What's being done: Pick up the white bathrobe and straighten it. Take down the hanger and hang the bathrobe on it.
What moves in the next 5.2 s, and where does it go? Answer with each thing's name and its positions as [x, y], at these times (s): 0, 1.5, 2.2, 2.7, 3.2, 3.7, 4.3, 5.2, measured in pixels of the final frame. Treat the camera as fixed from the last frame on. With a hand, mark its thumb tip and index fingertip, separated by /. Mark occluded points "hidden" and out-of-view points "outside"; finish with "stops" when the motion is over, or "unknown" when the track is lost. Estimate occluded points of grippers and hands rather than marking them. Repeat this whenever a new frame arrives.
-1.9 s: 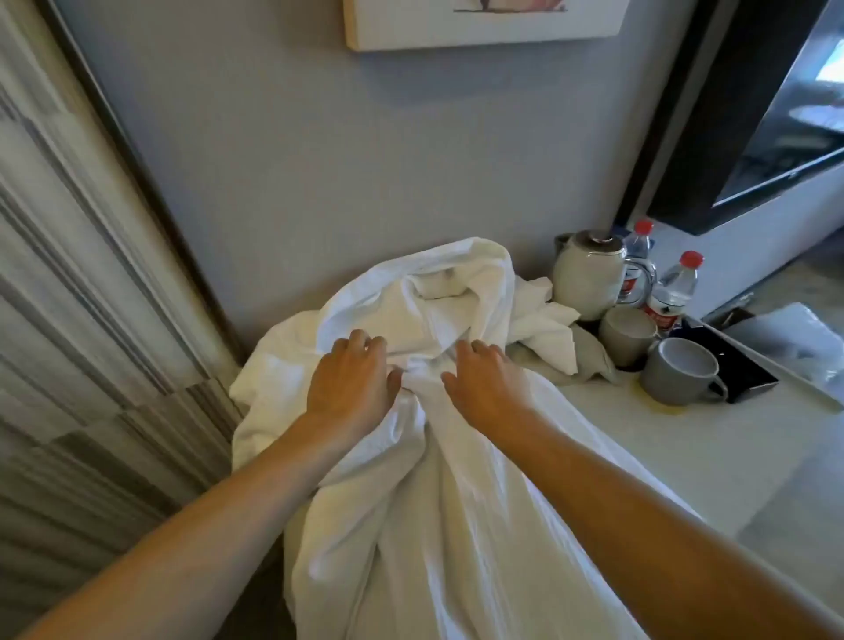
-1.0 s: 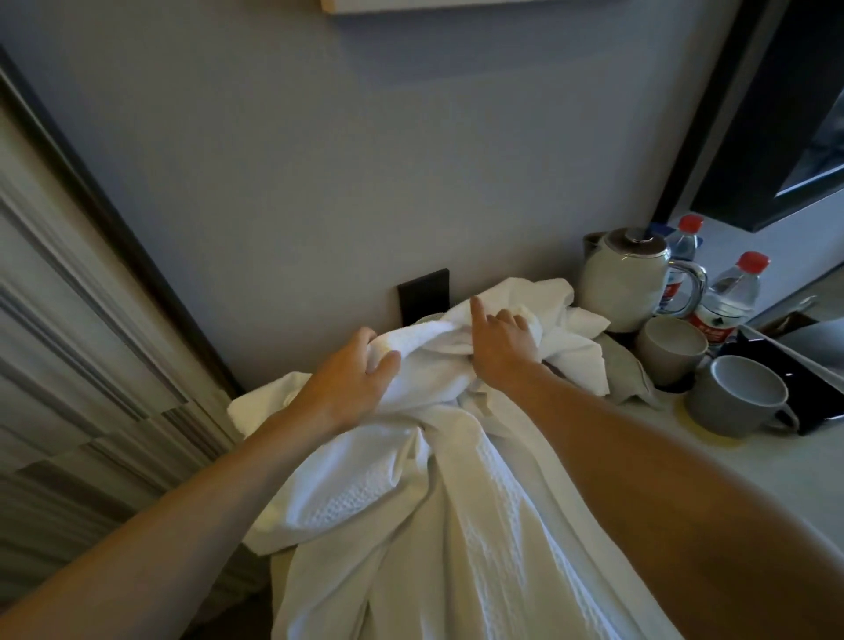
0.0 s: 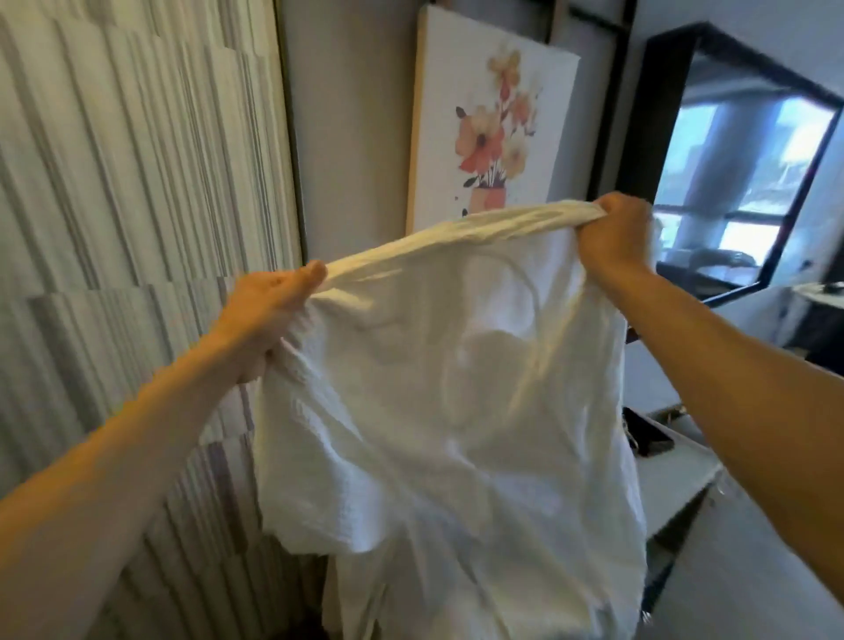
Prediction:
right hand: [587, 211]/[584, 232] [272, 413]/[288, 453] unknown

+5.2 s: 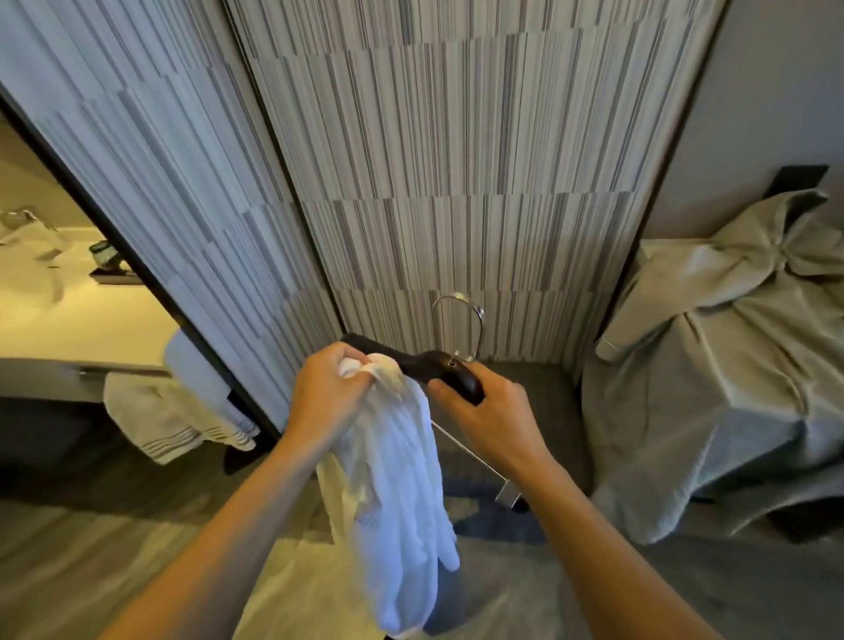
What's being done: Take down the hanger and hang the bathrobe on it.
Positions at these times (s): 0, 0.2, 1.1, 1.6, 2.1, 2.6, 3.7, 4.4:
white bathrobe: [393, 488] [392, 495] [389, 494] [391, 471] [382, 492] [367, 513] [389, 467] [441, 369]
dark wooden clip hanger: [438, 372] [472, 378] [444, 378] [443, 346] [442, 367] [408, 386] [375, 337] [377, 147]
left hand: [376, 368]/[376, 364] [348, 371]/[345, 363] [396, 353]/[412, 346] [446, 369]/[426, 322] [442, 374]/[404, 346] [410, 396]/[376, 357] [381, 345]/[336, 351] [367, 203]/[330, 164]
right hand: [436, 384]/[439, 376] [460, 387]/[463, 378] [430, 384]/[436, 396] [439, 347]/[437, 373] [420, 451]/[405, 435] [372, 482]/[371, 474] [460, 321]/[459, 331] [447, 220]/[461, 215]

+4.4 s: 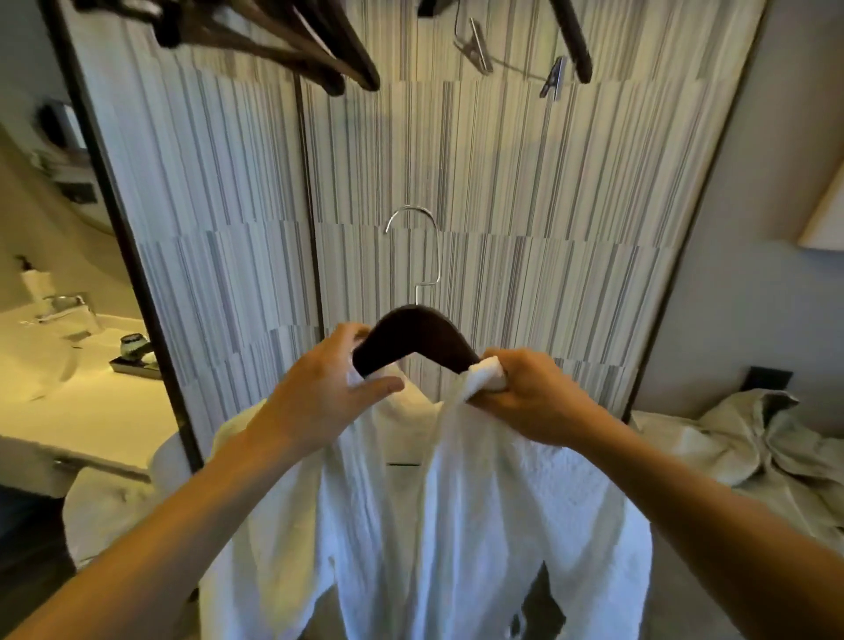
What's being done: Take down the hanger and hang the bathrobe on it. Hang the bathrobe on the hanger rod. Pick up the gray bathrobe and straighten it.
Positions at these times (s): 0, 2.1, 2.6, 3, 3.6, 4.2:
white bathrobe: [429, 515] [463, 197] [410, 345] stops
gray bathrobe: [752, 462] [752, 462] [752, 462] [752, 462] [796, 506] [768, 503]
dark wooden clip hanger: [415, 337] outside outside stops
left hand: [400, 374]/[374, 335] outside/[333, 4] [404, 8]/[424, 17] [677, 410]/[677, 418] [710, 478]/[703, 473] [720, 444]/[716, 424]
right hand: [461, 393]/[472, 389] outside [395, 66]/[411, 80] [653, 421]/[656, 437] [793, 550]/[791, 546] [816, 496]/[804, 492]

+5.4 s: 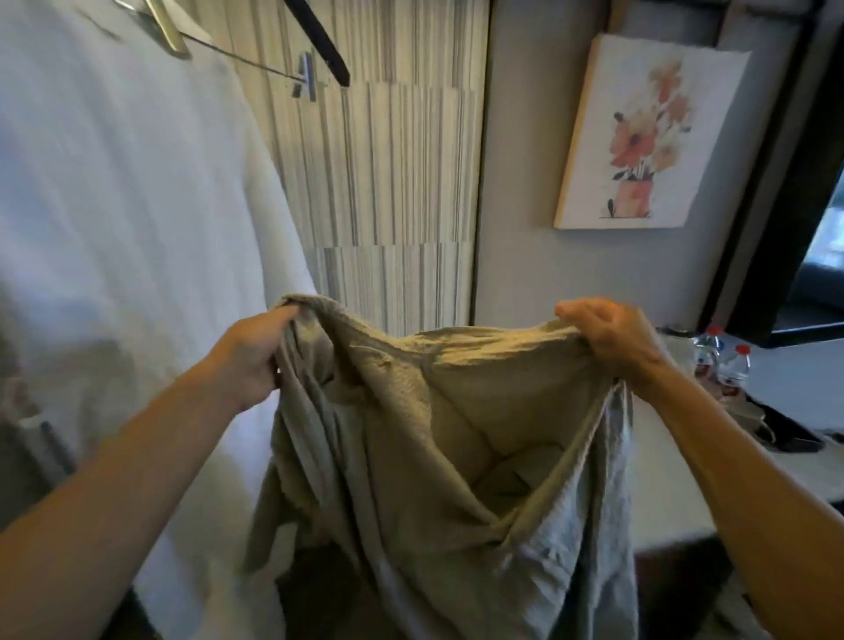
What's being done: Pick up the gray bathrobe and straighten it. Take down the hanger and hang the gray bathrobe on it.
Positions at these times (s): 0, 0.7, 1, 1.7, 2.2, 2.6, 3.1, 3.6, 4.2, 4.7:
gray bathrobe: [448, 475] outside [18, 578] outside outside [72, 455] outside outside outside outside
dark wooden clip hanger: [306, 26] [306, 26] [306, 26] outside outside [371, 177] [402, 408] [400, 434] [345, 438] [337, 463]
left hand: [301, 308]/[316, 325] [43, 323]/[76, 332] [65, 187]/[111, 145] outside outside [149, 267]/[138, 286] [253, 483]/[229, 475] [210, 419]/[230, 414] [312, 455]/[299, 432] [321, 513]/[254, 477]
right hand: [557, 313]/[549, 315] [468, 275]/[449, 314] [37, 85]/[14, 121] outside outside [297, 223]/[313, 212] [370, 442]/[370, 448] [387, 481]/[386, 485] [339, 447]/[308, 482] outside

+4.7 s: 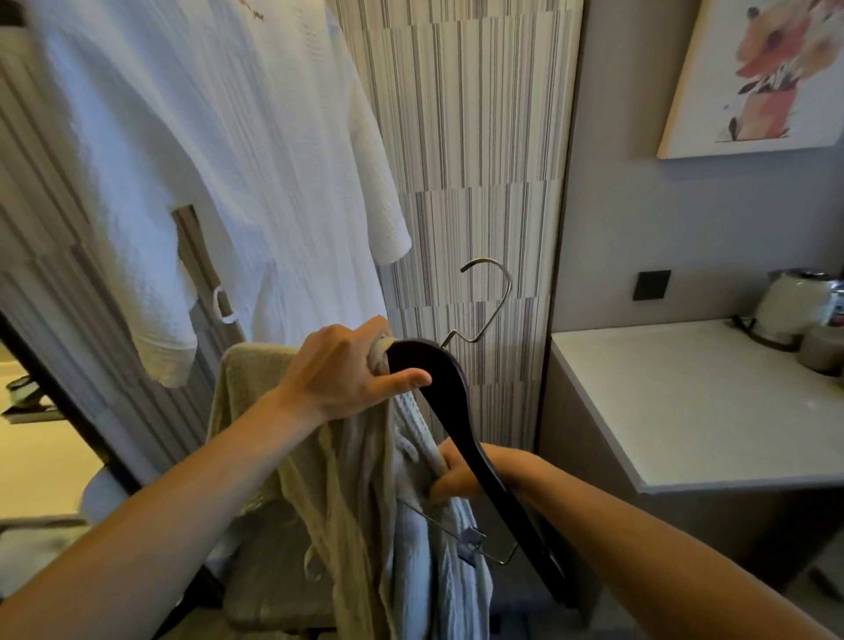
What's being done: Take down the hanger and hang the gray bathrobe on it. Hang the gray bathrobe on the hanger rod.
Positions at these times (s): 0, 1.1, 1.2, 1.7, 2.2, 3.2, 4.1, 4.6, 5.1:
gray bathrobe: [369, 488] [398, 494] [400, 491] [431, 458] [466, 410] [557, 141] [398, 88] [393, 68] [408, 102]
dark wooden clip hanger: [429, 372] [361, 340] [373, 343] [384, 311] [439, 278] outside outside outside outside
left hand: [425, 369]/[375, 352] [354, 341]/[299, 350] [367, 344]/[314, 352] [368, 311]/[340, 331] [406, 306]/[413, 281] [482, 77]/[471, 70] outside outside outside
right hand: [426, 503]/[433, 502] [523, 338]/[526, 354] [512, 328]/[516, 350] [447, 361]/[453, 327] [489, 332]/[483, 325] [577, 4]/[564, 21] outside outside outside

